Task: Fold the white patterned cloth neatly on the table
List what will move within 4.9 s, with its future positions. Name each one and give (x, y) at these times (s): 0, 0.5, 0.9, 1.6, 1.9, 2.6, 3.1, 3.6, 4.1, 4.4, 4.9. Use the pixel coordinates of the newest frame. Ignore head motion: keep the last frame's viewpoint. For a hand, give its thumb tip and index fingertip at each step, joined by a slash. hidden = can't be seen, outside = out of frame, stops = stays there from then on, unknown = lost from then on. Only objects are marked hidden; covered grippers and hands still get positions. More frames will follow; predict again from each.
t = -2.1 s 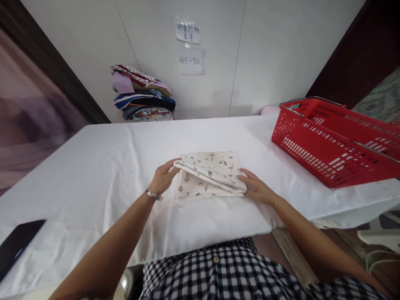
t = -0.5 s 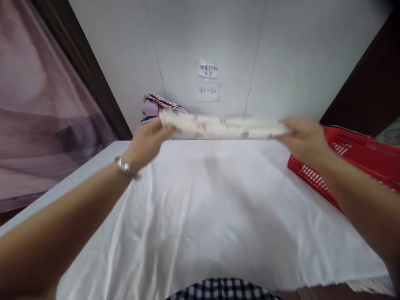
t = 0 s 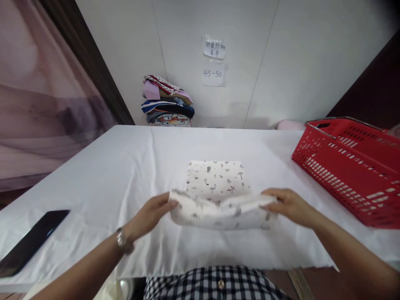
white patterned cloth: (219, 197) (218, 182) (218, 182) (218, 183) (218, 183) (217, 183) (218, 183) (217, 182) (216, 183) (216, 183) (218, 197)
right hand: (264, 205)/(261, 203) (239, 165)/(242, 156) (239, 165)/(245, 156) (235, 166)/(232, 161) (232, 161)/(231, 163) (217, 171)/(218, 162) (232, 182)/(236, 172) (231, 182)/(236, 172) (232, 182)/(236, 172) (232, 182)/(235, 172) (252, 189)/(255, 180)

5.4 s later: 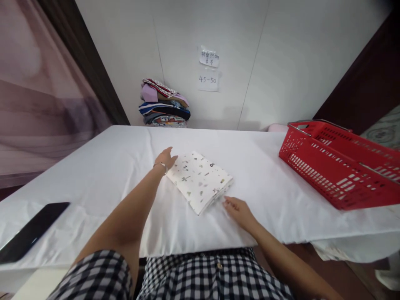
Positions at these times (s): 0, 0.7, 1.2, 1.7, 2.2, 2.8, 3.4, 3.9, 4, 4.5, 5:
left hand: (178, 158)/(174, 149) (180, 165)/(173, 158) (180, 191)/(178, 184) (178, 207)/(179, 192) (184, 203)/(181, 189) (178, 201)/(177, 188) (182, 200)/(175, 192) (176, 199)/(176, 193) (175, 200)/(176, 193) (175, 198)/(177, 199) (175, 200)/(174, 194)
right hand: (227, 203)/(224, 198) (219, 187)/(219, 181) (220, 187)/(220, 180) (215, 197)/(212, 189) (215, 197)/(212, 190) (217, 194)/(212, 190) (220, 193)/(214, 189) (219, 193)/(214, 189) (219, 193)/(213, 189) (213, 199)/(209, 191) (215, 198)/(210, 190)

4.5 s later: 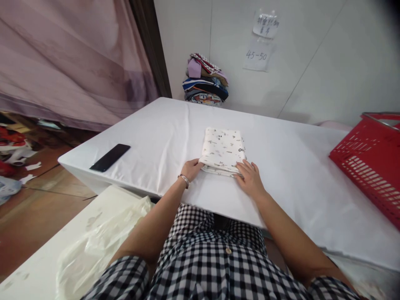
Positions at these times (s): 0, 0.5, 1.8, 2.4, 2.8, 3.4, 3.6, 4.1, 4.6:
white patterned cloth: (223, 152) (224, 152) (221, 151) (224, 152) (223, 152) (222, 152) (221, 153) (218, 155) (214, 151)
left hand: (202, 163)/(204, 166) (201, 165)/(202, 160) (199, 162)/(198, 160) (202, 165)/(200, 157) (199, 166)/(199, 156) (196, 166)/(198, 155) (195, 165)/(196, 157) (187, 160)/(189, 151) (198, 159)/(200, 153)
right hand: (237, 175)/(234, 167) (240, 174)/(236, 166) (239, 170)/(241, 161) (248, 167)/(247, 159) (245, 169)/(246, 161) (241, 172)/(244, 160) (240, 172)/(242, 160) (229, 175)/(230, 163) (206, 179)/(204, 174)

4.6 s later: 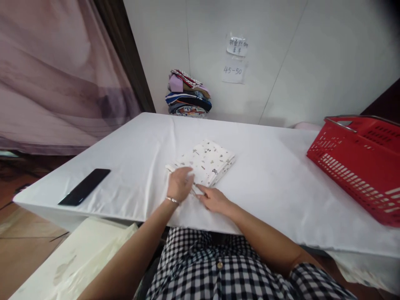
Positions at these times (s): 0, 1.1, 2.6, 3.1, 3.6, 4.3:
left hand: (189, 176)/(190, 169) (202, 197)/(203, 192) (183, 182)/(192, 177) (183, 181)/(189, 180) (193, 178)/(201, 173) (193, 178)/(200, 175)
right hand: (199, 196)/(197, 190) (231, 159)/(229, 156) (224, 179)/(219, 176) (225, 180)/(220, 179) (223, 181)/(218, 176) (220, 179)/(218, 180)

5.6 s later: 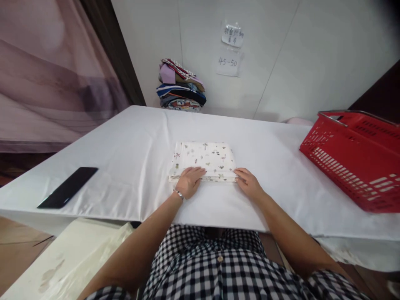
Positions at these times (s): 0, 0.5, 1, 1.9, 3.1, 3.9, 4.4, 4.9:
white patterned cloth: (203, 162) (203, 162) (202, 162) (205, 162) (205, 162) (205, 162) (204, 164) (218, 162)
left hand: (199, 178)/(206, 172) (199, 178)/(207, 172) (200, 178)/(207, 172) (192, 153)/(187, 148) (204, 150)/(199, 143) (198, 152)/(196, 144) (178, 165)/(173, 159) (204, 168)/(200, 163)
right hand: (238, 179)/(233, 172) (239, 176)/(232, 174) (225, 175)/(222, 170) (218, 182)/(214, 171) (209, 151)/(214, 144) (219, 167)/(221, 160) (231, 171)/(227, 166) (253, 179)/(249, 174)

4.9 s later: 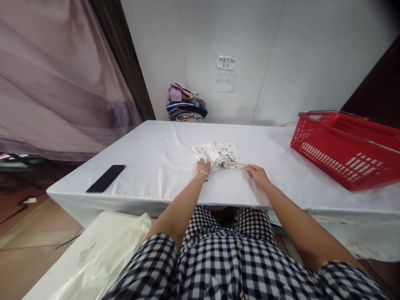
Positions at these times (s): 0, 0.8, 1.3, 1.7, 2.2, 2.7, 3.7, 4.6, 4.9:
white patterned cloth: (219, 156) (227, 159) stops
right hand: (248, 168)/(246, 166) (248, 161)/(253, 156) (224, 163)/(221, 158) (207, 169)/(205, 169) (206, 163)/(205, 161) (207, 163)/(207, 163) (208, 163)/(207, 162) (205, 169)/(203, 167) (227, 168)/(224, 168)

